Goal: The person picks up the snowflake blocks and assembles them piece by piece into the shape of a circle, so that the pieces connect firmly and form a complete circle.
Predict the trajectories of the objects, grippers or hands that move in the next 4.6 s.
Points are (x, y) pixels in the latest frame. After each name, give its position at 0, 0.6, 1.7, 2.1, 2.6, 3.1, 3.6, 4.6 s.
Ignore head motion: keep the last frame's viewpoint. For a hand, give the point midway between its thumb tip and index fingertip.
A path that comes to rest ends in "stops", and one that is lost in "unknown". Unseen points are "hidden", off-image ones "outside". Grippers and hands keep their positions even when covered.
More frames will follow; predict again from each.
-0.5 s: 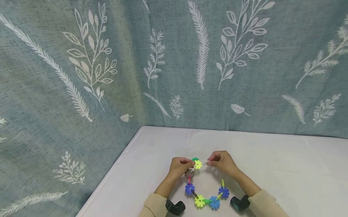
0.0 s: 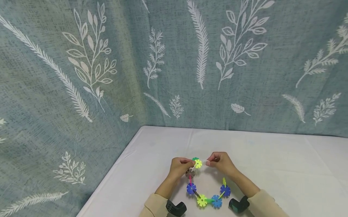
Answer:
multicolored chain of snowflake blocks: (202, 200) (209, 202) (203, 201) (208, 199) (213, 199) (212, 203) (218, 203) (221, 198)
white snowflake block: (206, 162) (204, 164) (190, 165) (194, 163) (199, 162) (199, 166) (202, 165) (202, 167)
green snowflake block: (195, 160) (195, 160) (196, 161) (205, 159) (206, 160) (205, 163) (206, 164) (207, 165)
left hand: (187, 161) (188, 164) (183, 163) (186, 162) (191, 161) (193, 163) (196, 159) (197, 160)
right hand: (199, 161) (197, 163) (190, 159) (199, 155) (199, 156) (198, 158) (200, 158) (206, 167)

